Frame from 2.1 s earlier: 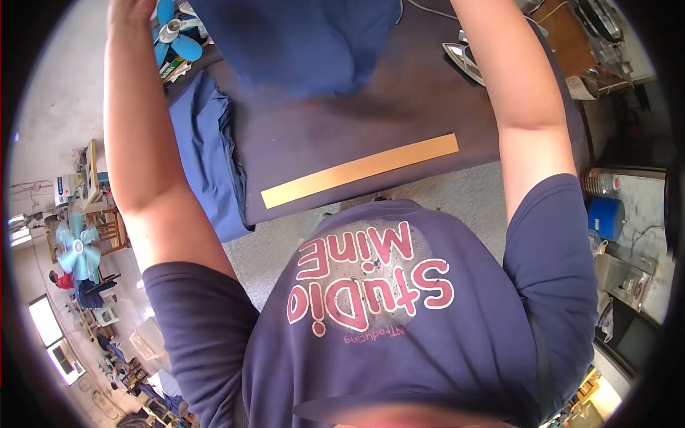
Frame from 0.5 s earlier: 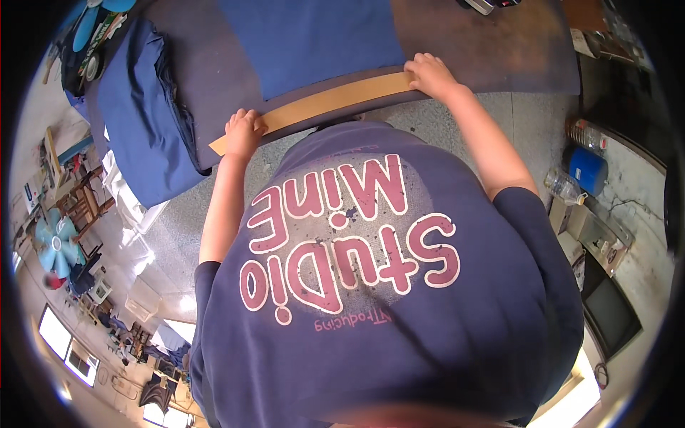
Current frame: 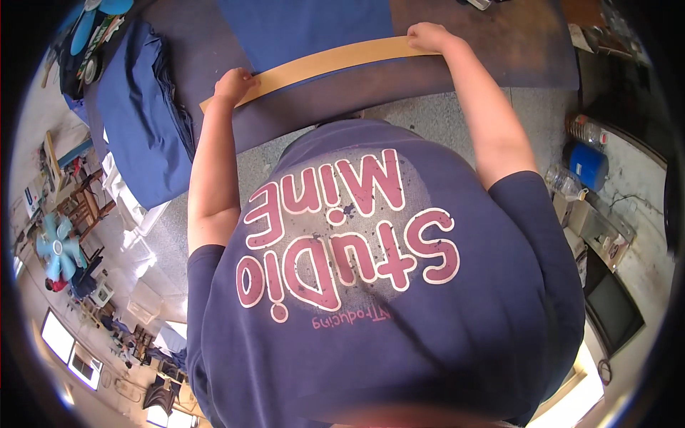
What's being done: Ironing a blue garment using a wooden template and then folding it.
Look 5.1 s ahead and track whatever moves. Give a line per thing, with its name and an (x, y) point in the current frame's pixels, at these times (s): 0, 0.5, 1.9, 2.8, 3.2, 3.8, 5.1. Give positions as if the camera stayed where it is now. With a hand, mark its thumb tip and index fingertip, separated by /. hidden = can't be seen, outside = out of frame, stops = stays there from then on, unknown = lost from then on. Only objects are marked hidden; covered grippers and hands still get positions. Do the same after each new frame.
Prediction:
left hand: (255, 81)/(248, 79) (255, 80)/(247, 80) (252, 82)/(244, 81) (292, 62)/(295, 55) (357, 66)/(360, 61) (338, 68)/(370, 61) (334, 74)/(368, 67)
right hand: (413, 44)/(408, 41) (415, 41)/(411, 38) (415, 39)/(410, 39) (406, 37)/(403, 34) (399, 55)/(400, 45) (384, 54)/(383, 50) (437, 56)/(428, 47)

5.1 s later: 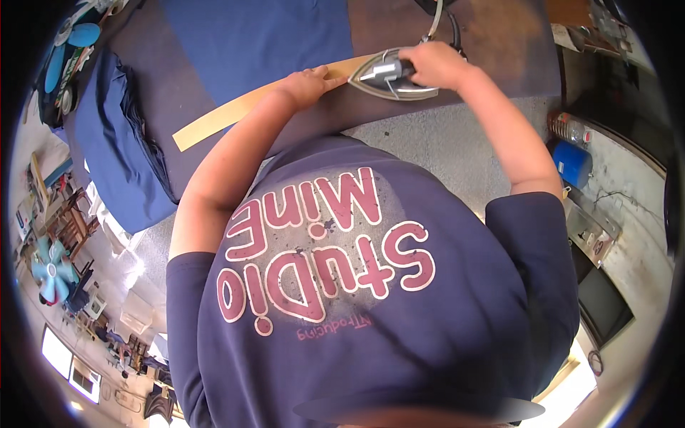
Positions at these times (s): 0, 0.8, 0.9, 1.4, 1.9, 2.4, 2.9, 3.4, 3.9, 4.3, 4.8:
blue fabric panel: (262, 27) (262, 27) (262, 27) (262, 27) (262, 27) (262, 27) (262, 27) (262, 27) (262, 27) (262, 27) (288, 11)
long tan template strip: (287, 88) (287, 88) (287, 88) (287, 88) (287, 88) (287, 88) (287, 88) (287, 88) (287, 88) (304, 80) (309, 72)
steam iron: (396, 75) (364, 87) (354, 88) (315, 98) (270, 112) (263, 116) (278, 114) (348, 86) (449, 13) outside (496, 7)
left hand: (312, 88)/(347, 80) (291, 99)/(285, 95) (291, 94)/(286, 94) (262, 102)/(257, 103) (245, 106)/(243, 108) (217, 96)/(216, 95) (206, 94)/(209, 85) (280, 103)/(283, 95) (273, 107)/(276, 94) (268, 106)/(272, 94) (266, 90)/(269, 85)
right hand: (416, 68)/(408, 59) (363, 107)/(379, 82) (355, 109)/(373, 83) (318, 117)/(339, 91) (275, 126)/(297, 103) (267, 129)/(288, 106) (278, 123)/(285, 108) (348, 96)/(349, 88) (434, 9)/(438, 2) outside (360, 69)/(358, 64)

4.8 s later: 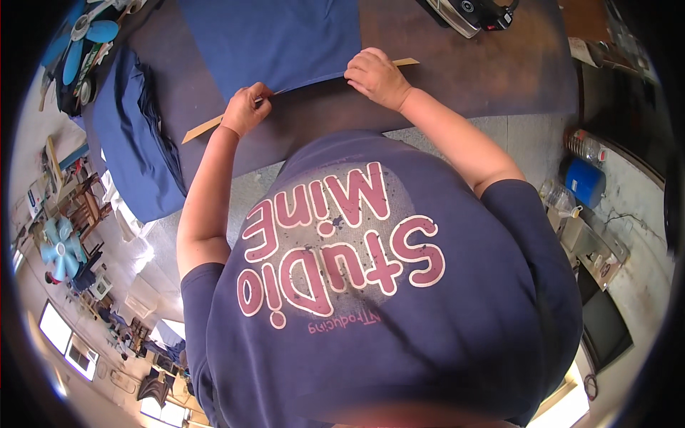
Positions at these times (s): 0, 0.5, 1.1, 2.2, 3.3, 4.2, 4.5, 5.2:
steam iron: (471, 11) (471, 11) (471, 11) (471, 11) outside (347, 66) (344, 65) (338, 70)
left hand: (264, 101)/(268, 96) (265, 87)/(266, 83) (268, 77)/(264, 75) (324, 71)/(327, 57) (313, 75)/(333, 58) (275, 76)/(280, 66) (266, 73)/(266, 70) (238, 86)/(236, 82)
right hand: (353, 82)/(350, 77) (361, 59)/(360, 56) (372, 52)/(375, 52) (372, 52)/(369, 49) outside (349, 69)/(356, 51) (350, 72)/(363, 49) (345, 75)/(366, 53)

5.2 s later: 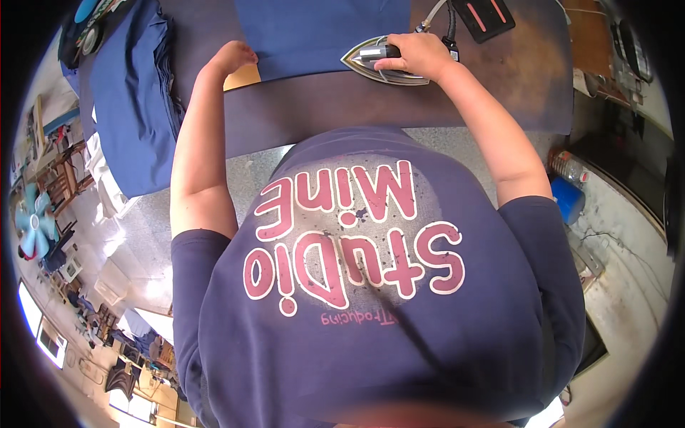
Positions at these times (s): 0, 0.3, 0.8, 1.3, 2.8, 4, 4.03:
steam iron: (394, 60) (378, 58) (319, 59) (285, 62) (385, 58) (470, 34) (476, 30)
left hand: (254, 62)/(252, 59) (245, 68)/(244, 65) (255, 44)/(250, 41) (269, 22)/(266, 18) (377, 14)/(366, 15) (228, 86)/(228, 64) (228, 87)/(228, 65)
right hand: (377, 68)/(397, 52) (359, 64)/(379, 49) (284, 68)/(311, 52) (250, 81)/(282, 64) (348, 63)/(373, 58) (478, 23)/(483, 17) (481, 21)/(486, 16)

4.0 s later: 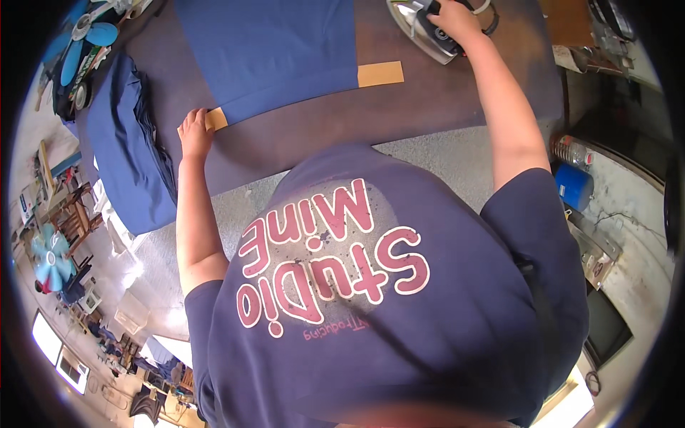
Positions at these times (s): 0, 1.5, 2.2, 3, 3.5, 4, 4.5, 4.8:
blue fabric panel: (270, 41) (270, 41) (261, 26) (184, 383) (322, 403) (375, 416) (372, 380) (355, 382)
steam iron: (428, 28) (446, 11) stops
left hand: (208, 128)/(204, 108) (216, 136)/(213, 133) (236, 86)/(238, 89) (240, 420)/(230, 420) outside outside (407, 355)/(406, 352) (409, 356)/(410, 352)
right hand: (433, 17)/(438, 10) (390, 82)/(392, 77) (359, 53)/(359, 53) (96, 362)/(101, 369) outside outside (335, 356)/(327, 351) (322, 355)/(316, 349)

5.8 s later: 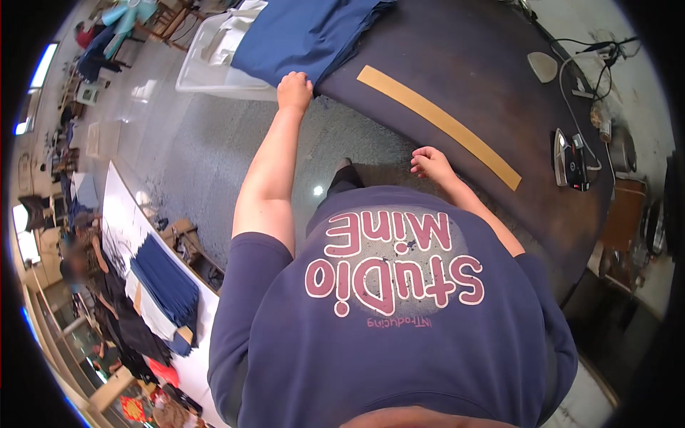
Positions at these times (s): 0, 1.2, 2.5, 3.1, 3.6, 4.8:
blue fabric panel: (305, 32) (304, 36) (293, 52) (289, 58) (288, 59) (304, 41)
left hand: (309, 81)/(305, 77) (314, 74)/(312, 73) (294, 87)/(296, 98) (298, 87)/(298, 96) (302, 93)/(299, 100) (247, 59)/(248, 62)
right hand: (415, 157)/(412, 155) (333, 77)/(332, 73) (306, 89)/(316, 93) (304, 87)/(315, 88) (305, 90)/(316, 91) (320, 92)/(337, 91)

